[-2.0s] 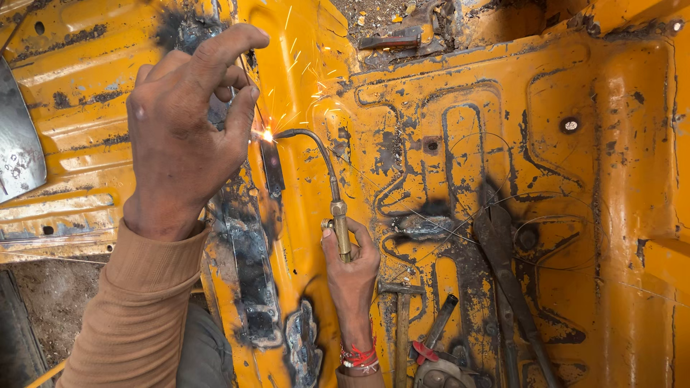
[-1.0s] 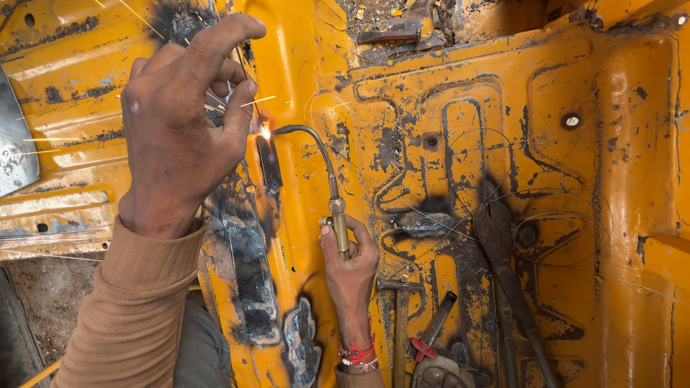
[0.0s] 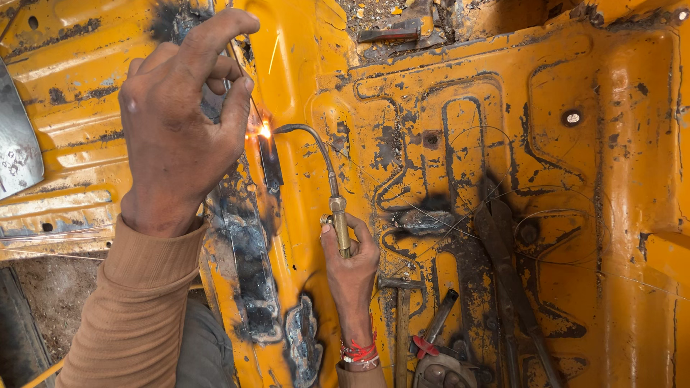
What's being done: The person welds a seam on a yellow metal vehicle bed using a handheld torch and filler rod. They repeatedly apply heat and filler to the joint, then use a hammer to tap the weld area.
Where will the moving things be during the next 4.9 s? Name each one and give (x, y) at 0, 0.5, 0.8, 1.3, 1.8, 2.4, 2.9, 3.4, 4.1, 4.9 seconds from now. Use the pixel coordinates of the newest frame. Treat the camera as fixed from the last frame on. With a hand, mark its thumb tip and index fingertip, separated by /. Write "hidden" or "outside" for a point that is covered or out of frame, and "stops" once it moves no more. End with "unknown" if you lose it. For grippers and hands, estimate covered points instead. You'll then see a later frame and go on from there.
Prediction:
brass gas welding torch: (339, 210) (338, 210) (336, 209) (337, 209) (370, 207) outside outside outside outside outside
thin filler rod: (248, 88) (250, 89) (249, 90) (250, 92) (254, 157) hidden hidden hidden hidden hidden
wooden-handled hammer: (402, 325) (402, 325) (402, 325) (402, 325) hidden hidden hidden (411, 318) (307, 256) (315, 252)
left hand: (237, 87)/(243, 34) (242, 89)/(250, 36) (241, 89)/(247, 37) (244, 89)/(253, 40) (208, 160)/(203, 167) outside outside outside outside outside
right hand: (327, 228)/(335, 218) (326, 228)/(335, 218) (325, 228)/(334, 219) (326, 228)/(335, 217) (349, 221)/(362, 209) outside outside (398, 325)/(420, 323) (292, 262)/(310, 220) (286, 273)/(307, 228)

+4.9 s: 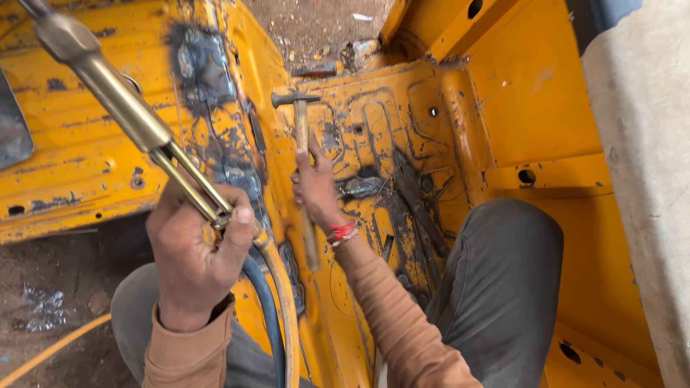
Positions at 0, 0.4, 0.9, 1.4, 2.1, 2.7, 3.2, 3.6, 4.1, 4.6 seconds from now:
brass gas welding torch: (121, 102) (129, 100) (150, 104) (141, 104) (376, 162) (330, 212) (306, 216) stops
thin filler rod: hidden (190, 114) (207, 122) hidden hidden hidden (249, 124) (247, 118) (251, 120) (256, 119)
wooden-handled hammer: (304, 156) (301, 186) (297, 184) (304, 177) (333, 203) (354, 221) stops
left hand: (250, 207)/(243, 207) (258, 208)/(249, 209) (264, 209)/(254, 209) (261, 207)/(250, 210) (392, 244)/(381, 221) (213, 128)/(212, 116) (234, 129)/(236, 119) (232, 117)/(232, 108) (235, 118)/(239, 113) (235, 117)/(241, 112)
right hand: (293, 156)/(300, 134) (297, 186)/(306, 164) (294, 190)/(303, 167) (303, 190)/(312, 167) (399, 220)/(375, 207) (329, 255)/(314, 256) (309, 256)/(292, 263) (308, 252)/(291, 261) stops

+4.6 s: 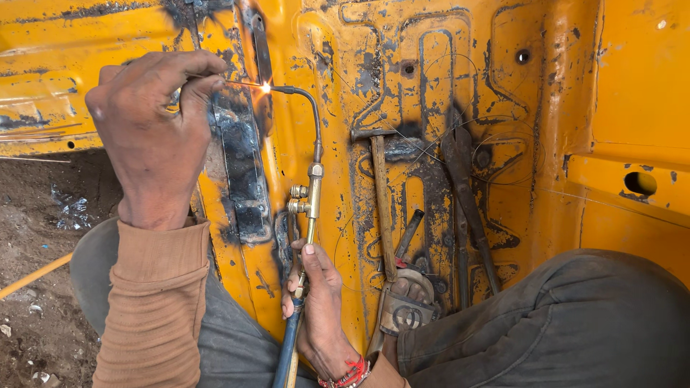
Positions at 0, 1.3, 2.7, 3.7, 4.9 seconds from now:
left hand: (209, 78)/(216, 72) (208, 81)/(218, 74) (214, 83)/(224, 73) (218, 84)/(229, 74) (220, 84)/(237, 75)

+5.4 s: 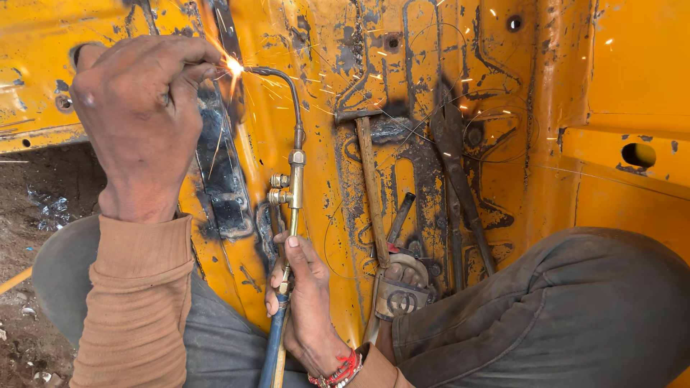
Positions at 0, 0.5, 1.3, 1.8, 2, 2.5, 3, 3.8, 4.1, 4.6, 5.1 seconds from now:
brass gas welding torch: (295, 184) (322, 187) (275, 203) (275, 199) (276, 198) (275, 197) (275, 196) (274, 194) stops
thin filler rod: (222, 69) (223, 70) hidden hidden hidden hidden hidden hidden (239, 50) (237, 48) hidden
left hand: (184, 73)/(203, 65) (201, 76)/(210, 66) (205, 35)/(225, 10) (205, 48)/(228, 26) (200, 42)/(226, 25) (200, 44)/(228, 25) (207, 43)/(229, 28) (210, 44)/(230, 29) (208, 38)/(233, 24) stops
right hand: (294, 239)/(274, 243) (312, 243)/(287, 243) (276, 255)/(248, 259) (279, 251)/(250, 257) (280, 250)/(250, 256) (278, 249)/(249, 256) stops

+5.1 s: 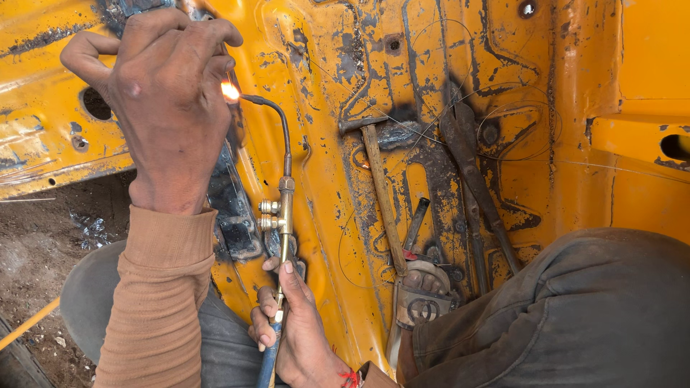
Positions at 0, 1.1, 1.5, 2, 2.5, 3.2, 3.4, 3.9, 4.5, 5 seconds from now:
brass gas welding torch: (286, 209) (284, 208) (283, 208) (284, 207) (286, 205) (301, 203) (356, 165) (339, 179) (323, 180) (319, 174)
thin filler rod: hidden hidden hidden hidden (214, 56) (206, 67) (216, 97) (237, 163) (258, 227) (269, 212)
left hand: (201, 75)/(222, 58) (200, 74)/(220, 60) (200, 74)/(217, 64) (196, 73)/(216, 62) (181, 72)/(207, 57) (176, 59)/(192, 47) (196, 145)/(212, 138) (347, 275)/(336, 264) (353, 273)/(345, 260) (361, 270)/(352, 261)
right hand: (294, 264)/(265, 271) (291, 264)/(264, 270) (292, 263)/(264, 270) (291, 261)/(264, 269) (294, 259)/(266, 266) (302, 260)/(278, 264) (347, 234)/(327, 225) (336, 234)/(330, 217) (351, 218)/(336, 221) (347, 225)/(338, 222)

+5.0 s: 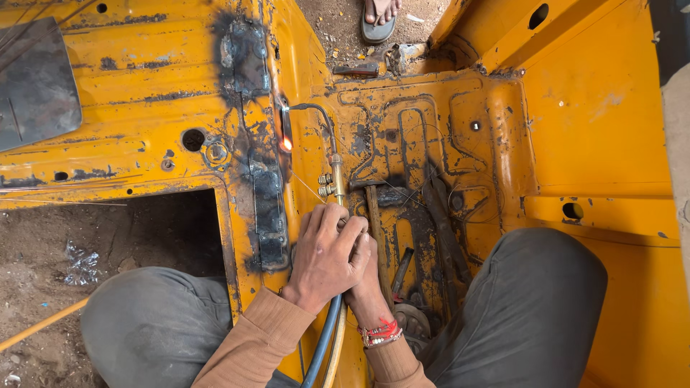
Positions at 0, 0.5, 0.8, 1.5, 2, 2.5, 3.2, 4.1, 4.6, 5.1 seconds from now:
thin filler rod: (308, 186) (311, 183) (315, 187) (320, 190) (331, 194) (338, 195) (333, 193) (332, 188) stops
left hand: (365, 238)/(360, 229) (371, 238)/(367, 230) (372, 239)/(368, 233) (375, 246)/(369, 240) (378, 250)/(377, 243) (380, 253)/(379, 249) (378, 247)/(375, 242) (379, 247)/(376, 241) (378, 246)/(376, 237) (378, 244)/(377, 236)
right hand: (345, 232)/(337, 230) (350, 231)/(340, 226) (350, 233)/(342, 224) (349, 238)/(342, 229) (367, 243)/(351, 229) (378, 244)/(357, 231) (371, 241)/(354, 227) (353, 240)/(346, 229) stops

